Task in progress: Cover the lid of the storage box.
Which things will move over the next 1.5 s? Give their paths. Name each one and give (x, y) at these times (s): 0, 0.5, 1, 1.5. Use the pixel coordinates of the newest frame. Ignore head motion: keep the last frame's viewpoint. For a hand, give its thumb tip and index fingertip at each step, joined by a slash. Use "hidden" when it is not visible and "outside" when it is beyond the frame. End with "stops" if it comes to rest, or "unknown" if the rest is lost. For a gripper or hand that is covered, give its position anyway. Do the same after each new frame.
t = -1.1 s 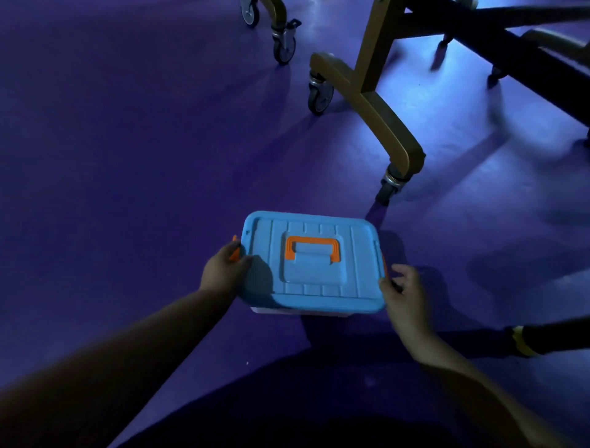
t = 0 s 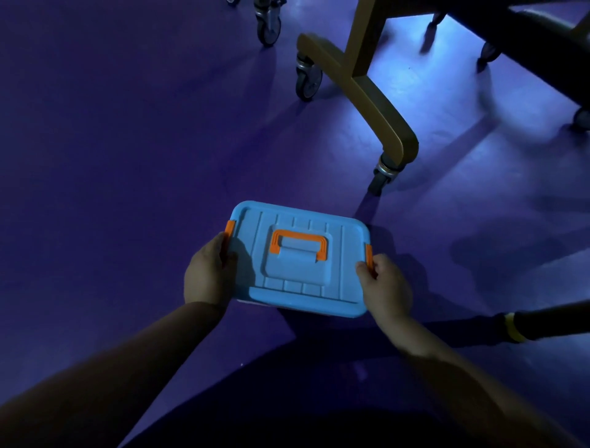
storage box with blue lid and orange handle: (299, 260) (307, 258) (393, 248) (439, 225)
left hand: (232, 250)/(228, 231) (240, 248)/(233, 261) (351, 264)/(336, 275) (361, 260)/(350, 253)
right hand: (360, 260)/(368, 273) (368, 269)/(374, 272) (377, 279)/(382, 278) (440, 253)/(438, 242)

